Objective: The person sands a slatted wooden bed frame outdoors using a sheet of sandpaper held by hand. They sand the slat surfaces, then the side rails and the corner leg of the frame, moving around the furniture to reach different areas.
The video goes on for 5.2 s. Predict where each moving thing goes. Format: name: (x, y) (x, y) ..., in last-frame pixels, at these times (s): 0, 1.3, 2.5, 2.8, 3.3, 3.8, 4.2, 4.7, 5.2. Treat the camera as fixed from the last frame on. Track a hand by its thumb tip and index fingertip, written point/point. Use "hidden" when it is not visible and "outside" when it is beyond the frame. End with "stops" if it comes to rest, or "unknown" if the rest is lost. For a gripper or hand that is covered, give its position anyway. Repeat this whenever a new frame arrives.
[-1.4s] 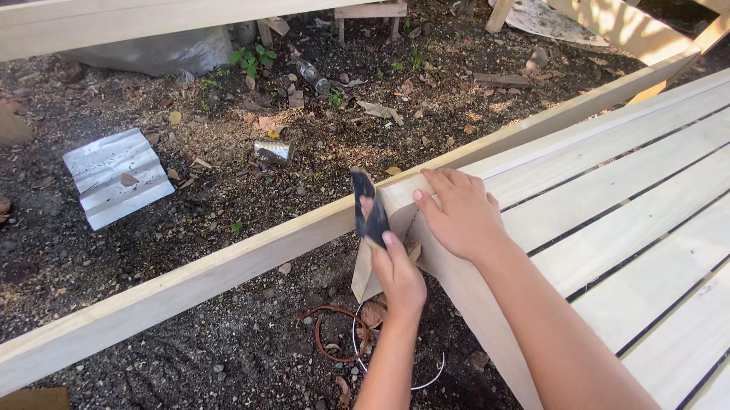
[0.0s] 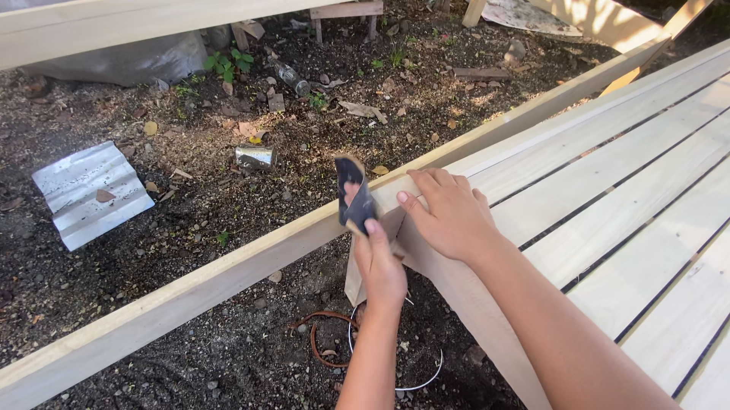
black sandpaper sheet: (355, 197) (343, 244) (348, 216) (353, 224) (349, 232) (341, 217) (348, 211) (353, 231) (348, 203)
left hand: (367, 227)/(354, 199) (342, 232)/(363, 243) (361, 234)/(354, 217) (368, 228)/(349, 209) (380, 243)/(355, 205) (348, 222)/(347, 211) (353, 230)/(353, 213) (363, 233)/(353, 208) (368, 228)/(355, 202)

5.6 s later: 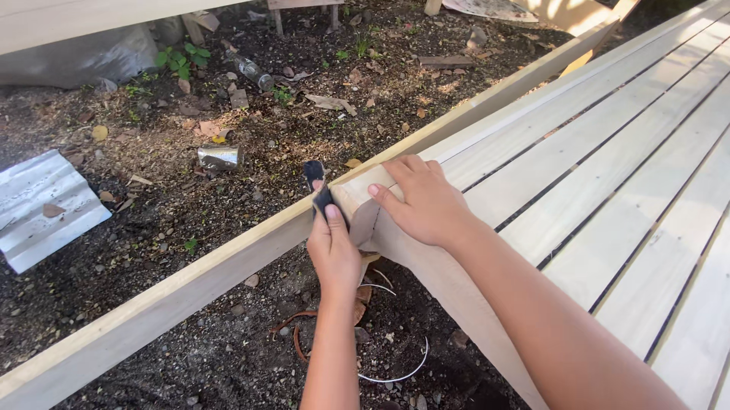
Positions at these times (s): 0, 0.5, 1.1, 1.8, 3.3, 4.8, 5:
black sandpaper sheet: (319, 191) (332, 213) (323, 190) (332, 195) (328, 225) (333, 242) (333, 229)
left hand: (342, 219)/(329, 193) (354, 224)/(338, 196) (345, 217)/(333, 190) (367, 231)/(346, 201) (351, 249)/(331, 226) (375, 253)/(352, 223) (376, 251)/(354, 221)

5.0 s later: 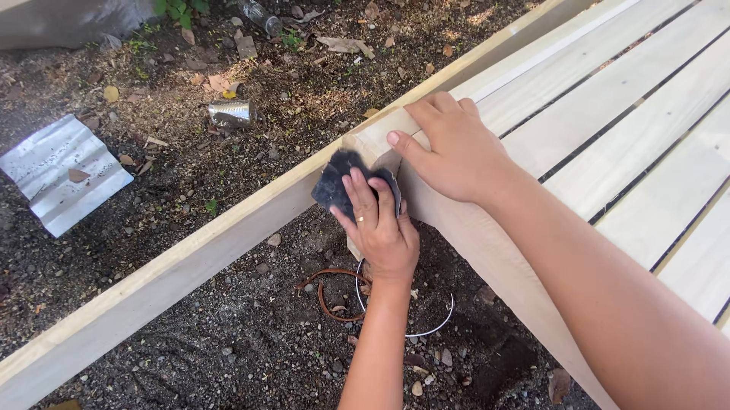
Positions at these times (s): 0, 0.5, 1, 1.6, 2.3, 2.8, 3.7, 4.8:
black sandpaper sheet: (351, 186) (354, 204) (356, 203) (345, 192) (344, 181) (349, 164) (346, 192) (338, 202)
left hand: (398, 208)/(373, 176) (399, 214)/(373, 184) (399, 215)/(372, 183) (363, 198)/(347, 174) (359, 196)/(346, 173) (351, 179)/(359, 165) (352, 186)/(345, 173) (348, 199)/(344, 187)

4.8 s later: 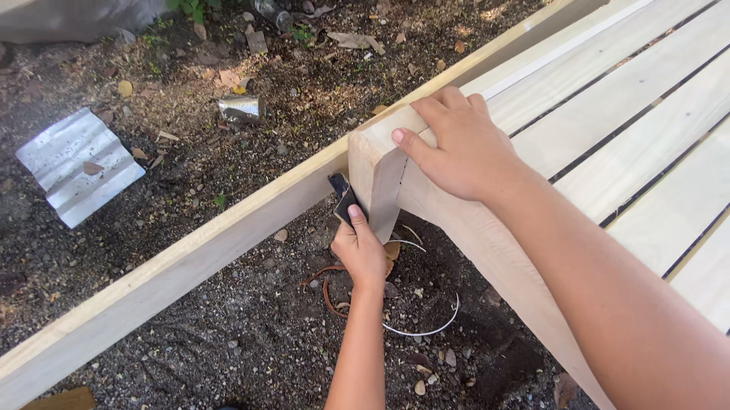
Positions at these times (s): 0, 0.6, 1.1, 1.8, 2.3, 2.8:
black sandpaper sheet: (344, 199) (350, 184) (350, 202) (348, 198) (337, 172) (348, 194)
left hand: (354, 197)/(351, 184) (359, 205)/(356, 180) (344, 198)/(362, 191) (341, 194)/(369, 195) (320, 183)/(347, 175) (336, 200)/(352, 175)

